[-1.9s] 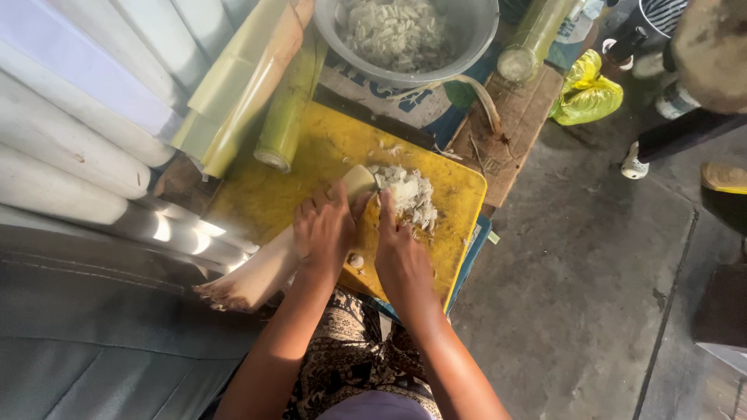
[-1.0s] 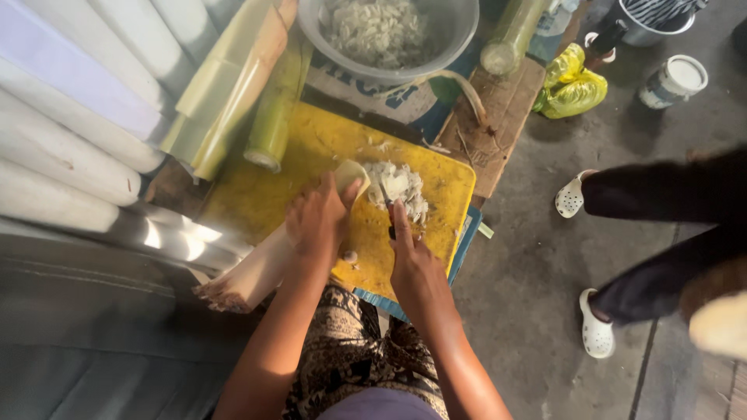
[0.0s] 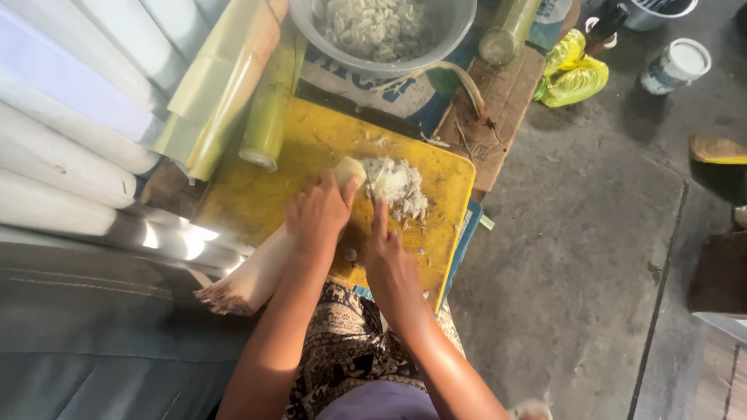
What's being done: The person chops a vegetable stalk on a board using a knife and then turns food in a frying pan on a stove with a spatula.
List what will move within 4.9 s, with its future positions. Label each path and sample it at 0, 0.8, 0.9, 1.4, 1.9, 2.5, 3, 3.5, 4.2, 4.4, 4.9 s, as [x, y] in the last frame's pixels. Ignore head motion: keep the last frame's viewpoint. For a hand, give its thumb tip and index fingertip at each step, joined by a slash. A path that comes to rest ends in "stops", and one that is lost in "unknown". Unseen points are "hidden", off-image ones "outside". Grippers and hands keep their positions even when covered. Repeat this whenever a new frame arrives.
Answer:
knife with red and black handle: [375, 203] [388, 211] [388, 209] [396, 214] [370, 186] [379, 190] [375, 194] [387, 214] [396, 216] [379, 215] [378, 213]
left hand: [352, 178]/[326, 183] [353, 202]/[306, 183] [340, 202]/[312, 191] [356, 181]/[323, 183] [354, 182]/[318, 190] [354, 196]/[319, 177] [355, 202]/[323, 184] [359, 202]/[322, 183] [361, 194]/[320, 186] stops
right hand: [378, 252]/[389, 202] [389, 255]/[401, 210] [388, 261]/[403, 211] [403, 262]/[406, 209] [375, 221]/[380, 177] [390, 218]/[388, 180] [379, 213]/[381, 175] [393, 242]/[392, 200] [404, 251]/[406, 209] [389, 255]/[387, 207] [389, 257]/[391, 207]

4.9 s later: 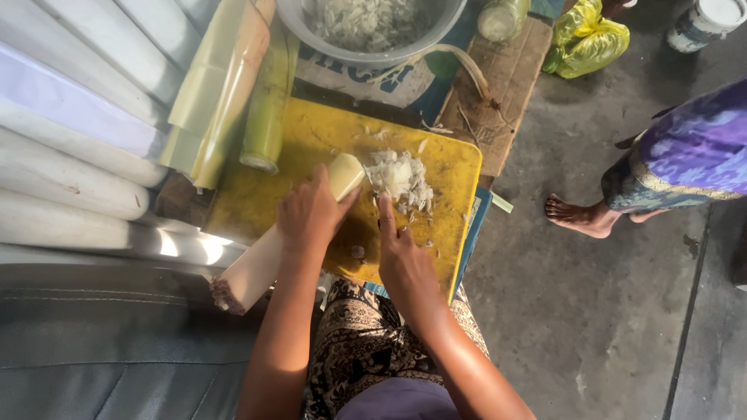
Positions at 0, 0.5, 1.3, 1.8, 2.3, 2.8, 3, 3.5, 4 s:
knife with red and black handle: [378, 202] [391, 199] [376, 196] [390, 211] [372, 182] [366, 177] [368, 184] [366, 177] [379, 204]
left hand: [358, 187]/[320, 181] [355, 193]/[320, 178] [353, 185]/[319, 175] [354, 193]/[317, 177] [350, 198]/[316, 178] [351, 195]/[318, 175] [348, 191]/[314, 172] [347, 195]/[311, 165] [339, 179]/[316, 179]
right hand: [393, 246]/[391, 195] [399, 232]/[399, 190] [387, 237]/[387, 192] [407, 255]/[400, 200] [386, 208]/[383, 167] [382, 218]/[377, 169] [381, 219]/[381, 174] [380, 202]/[373, 158] [396, 244]/[391, 192]

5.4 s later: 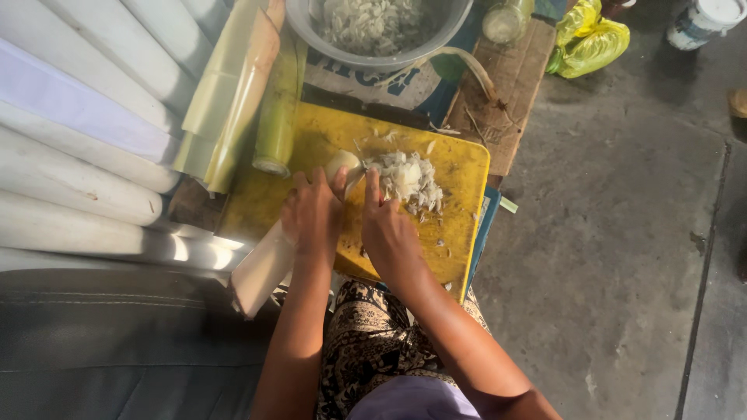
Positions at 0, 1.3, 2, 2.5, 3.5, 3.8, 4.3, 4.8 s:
knife with red and black handle: [368, 177] [382, 190] [386, 198] [374, 188] [386, 221] [401, 210] [396, 214] [381, 184]
left hand: [342, 170]/[320, 183] [343, 177]/[323, 188] [340, 175]/[323, 192] [338, 174]/[322, 190] [349, 185]/[321, 180] [338, 217]/[304, 191] [351, 201]/[310, 188] [352, 206]/[312, 199]
right hand: [377, 211]/[382, 166] [395, 219]/[390, 177] [399, 228]/[392, 186] [384, 221]/[385, 180] [395, 266]/[398, 218] [415, 241]/[412, 202] [405, 245]/[407, 198] [394, 216]/[392, 179]

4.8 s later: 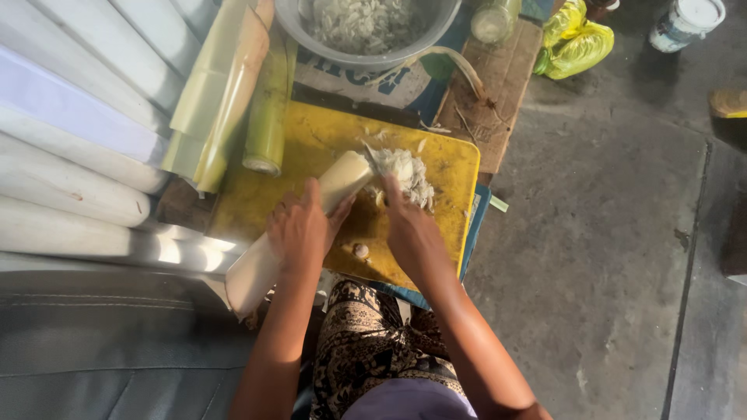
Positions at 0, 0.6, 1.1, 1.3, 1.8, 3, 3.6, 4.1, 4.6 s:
knife with red and black handle: [381, 176] [379, 173] [378, 173] [380, 171] [394, 200] [373, 176] [383, 185] [378, 178] [379, 177]
left hand: [352, 199]/[311, 192] [353, 196]/[308, 193] [355, 200]/[314, 194] [356, 200]/[318, 169] [359, 186]/[326, 171] [362, 177]/[325, 174] [366, 184]/[330, 180] [367, 184]/[330, 181] [367, 188]/[332, 174]
right hand: [393, 208]/[391, 172] [389, 199]/[388, 162] [386, 210]/[392, 166] [392, 203]/[390, 166] [403, 228]/[401, 191] [385, 214]/[384, 170] [401, 217]/[389, 175] [394, 225]/[390, 177] [398, 214]/[392, 167]

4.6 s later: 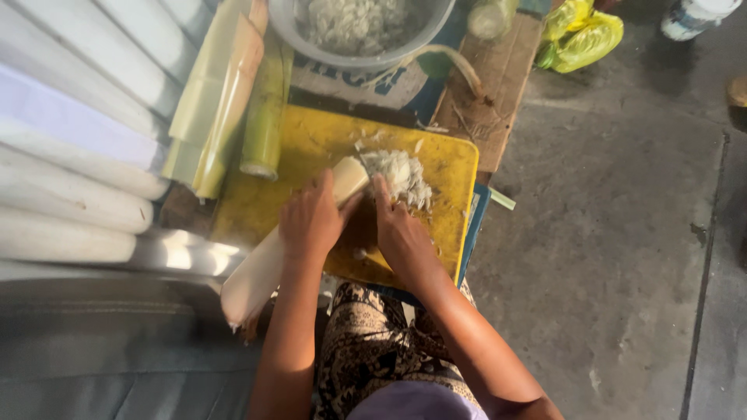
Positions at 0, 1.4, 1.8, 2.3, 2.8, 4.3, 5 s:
knife with red and black handle: [372, 183] [396, 202] [376, 193] [391, 202] [363, 182] [375, 210] [368, 186]
left hand: [360, 194]/[326, 181] [353, 210]/[323, 186] [357, 212]/[327, 189] [338, 182]/[306, 192] [343, 184]/[318, 191] [347, 187]/[322, 196] [331, 190]/[324, 185]
right hand: [392, 219]/[385, 173] [412, 235]/[400, 198] [394, 222]/[382, 181] [404, 235]/[398, 192] [377, 223]/[374, 179] [388, 253]/[388, 206] [385, 230]/[381, 183]

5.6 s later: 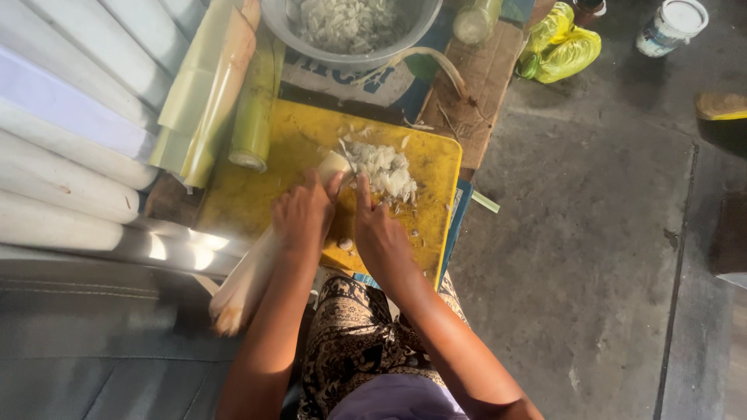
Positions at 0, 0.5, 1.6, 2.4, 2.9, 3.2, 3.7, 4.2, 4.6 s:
pale peeled vegetable stalk: [275, 243] [273, 247] [273, 247] [278, 213] [278, 205] [286, 205] [289, 188] [349, 185] hidden
knife with red and black handle: [357, 177] [359, 182] [352, 190] [399, 160] [388, 111] [406, 96] [406, 96] [406, 96] hidden
left hand: [337, 174]/[311, 183] [337, 181]/[315, 190] [322, 172]/[308, 188] [319, 163]/[309, 154] [319, 210]/[316, 171] [323, 212]/[313, 175] [331, 202]/[302, 154] [433, 118]/[398, 69] outside
right hand: [367, 216]/[367, 176] [368, 215]/[369, 170] [361, 236]/[365, 187] [409, 192]/[411, 158] [402, 176]/[414, 133] [444, 171]/[448, 127] [539, 147]/[540, 102] [707, 87]/[741, 43] outside

